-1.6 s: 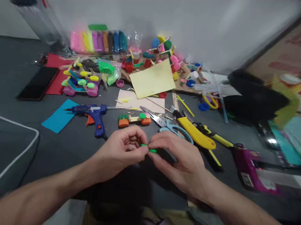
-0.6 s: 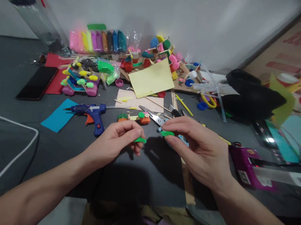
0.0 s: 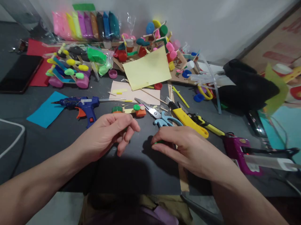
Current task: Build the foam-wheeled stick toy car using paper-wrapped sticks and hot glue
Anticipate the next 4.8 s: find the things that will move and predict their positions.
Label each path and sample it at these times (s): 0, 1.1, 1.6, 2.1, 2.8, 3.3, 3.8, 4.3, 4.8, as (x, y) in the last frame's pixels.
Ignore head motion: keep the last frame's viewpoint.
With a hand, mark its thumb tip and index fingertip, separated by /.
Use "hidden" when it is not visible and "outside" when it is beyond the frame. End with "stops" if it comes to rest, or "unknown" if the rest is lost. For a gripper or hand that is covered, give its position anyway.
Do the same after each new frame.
larger green clay piece: (154, 144) hidden hidden hidden hidden hidden hidden (149, 132) (152, 134)
left hand: (138, 114)/(139, 130) (135, 114)/(142, 109) (158, 114)/(162, 112) unknown
right hand: (151, 145)/(154, 149) (141, 147)/(134, 124) unknown

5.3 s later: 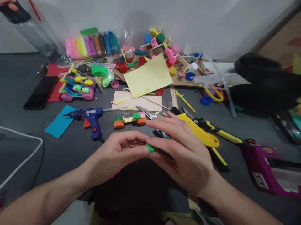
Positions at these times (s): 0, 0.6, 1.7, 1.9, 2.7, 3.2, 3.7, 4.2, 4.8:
larger green clay piece: (150, 148) (147, 149) (150, 150) (148, 149) (150, 150) (150, 150) (151, 148) (150, 144) (156, 131)
left hand: (152, 146)/(157, 144) (154, 150)/(154, 151) (154, 149)/(149, 156) (153, 147)/(143, 157) (150, 147)/(141, 160) (150, 148)/(141, 159) (150, 146)/(143, 159) (148, 140)/(147, 151) (140, 134)/(139, 123)
right hand: (147, 150)/(145, 145) (144, 153)/(144, 146) (144, 155)/(145, 145) (145, 156)/(144, 144) (144, 155)/(143, 145) (144, 158)/(143, 145) (147, 153)/(144, 145) (148, 145)/(152, 145) (156, 130)/(156, 132)

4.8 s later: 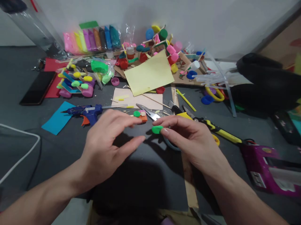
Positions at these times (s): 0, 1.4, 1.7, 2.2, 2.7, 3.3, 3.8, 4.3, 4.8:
stick toy car with orange wheels: (136, 115) (132, 122) (132, 122) (132, 122) hidden hidden (142, 121) (137, 121) (136, 121)
larger green clay piece: (157, 129) (147, 117) (146, 117) (147, 117) (141, 128) (143, 128) (150, 117) (147, 118) (147, 118)
left hand: (140, 132)/(140, 121) (124, 125)/(129, 116) (124, 125)/(129, 116) (126, 127)/(130, 116) (140, 131)/(142, 122) (139, 130)/(140, 119) (145, 121)/(144, 114) (142, 120)/(141, 118) (141, 121)/(141, 120)
right hand: (158, 128)/(157, 131) (149, 113)/(151, 122) (149, 114)/(149, 122) (150, 113)/(151, 121) (139, 122)/(144, 131) (142, 131)/(139, 126) (151, 118)/(150, 115) (147, 118)/(147, 115) (147, 119)/(146, 114)

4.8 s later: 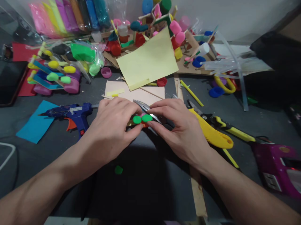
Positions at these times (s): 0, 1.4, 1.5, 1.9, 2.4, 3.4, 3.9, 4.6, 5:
left hand: (140, 121)/(139, 120) (141, 120)/(139, 120) (141, 121)/(139, 120) (145, 120)/(142, 119) (144, 117)/(143, 118) (142, 118)/(142, 118) (142, 118)/(142, 119) (142, 118)/(142, 119) (134, 111)/(132, 115)
right hand: (147, 120)/(146, 114) (146, 121)/(141, 118) (146, 121)/(142, 115) (152, 117)/(149, 117) (150, 119)/(145, 116) (148, 120)/(145, 117) (148, 119)/(145, 115) (149, 119)/(144, 112) (148, 120)/(143, 116)

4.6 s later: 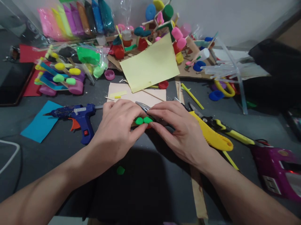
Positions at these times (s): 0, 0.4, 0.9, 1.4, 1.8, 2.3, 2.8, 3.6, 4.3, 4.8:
left hand: (144, 120)/(144, 121) (137, 113)/(135, 117) (135, 115)/(132, 122) (136, 114)/(135, 119) (140, 119)/(141, 118) (137, 117)/(137, 121) (136, 118)/(137, 121) (147, 119)/(147, 121) (145, 119)/(145, 122) (144, 120)/(145, 122)
right hand: (151, 121)/(146, 114) (150, 121)/(145, 117) (151, 121)/(145, 119) (151, 121)/(145, 117) (146, 125)/(144, 118) (146, 123)/(143, 119) (145, 123)/(143, 119) (151, 115)/(152, 124) (149, 117)/(150, 122) (148, 117)/(148, 122)

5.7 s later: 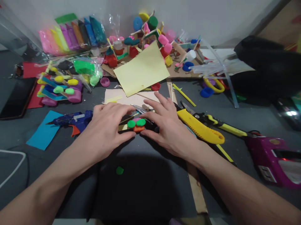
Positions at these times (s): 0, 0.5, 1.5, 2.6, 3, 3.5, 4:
stick toy car with orange wheels: (128, 127) (132, 124) (143, 130) (137, 128) (133, 114) (131, 123) (133, 129)
larger green clay piece: (141, 123) (138, 118) (140, 127) (139, 126) (155, 109) (156, 117) (157, 121)
left hand: (135, 128)/(136, 114) (131, 127)/(134, 117) (138, 131)/(147, 117) (141, 133)/(147, 117) (135, 131)/(138, 104) (128, 122)/(131, 119) (131, 129)/(132, 128)
right hand: (141, 131)/(140, 118) (145, 128)/(147, 123) (151, 133)/(149, 120) (148, 134)/(145, 120) (154, 124)/(155, 106) (154, 128)/(157, 105) (158, 129)/(153, 123)

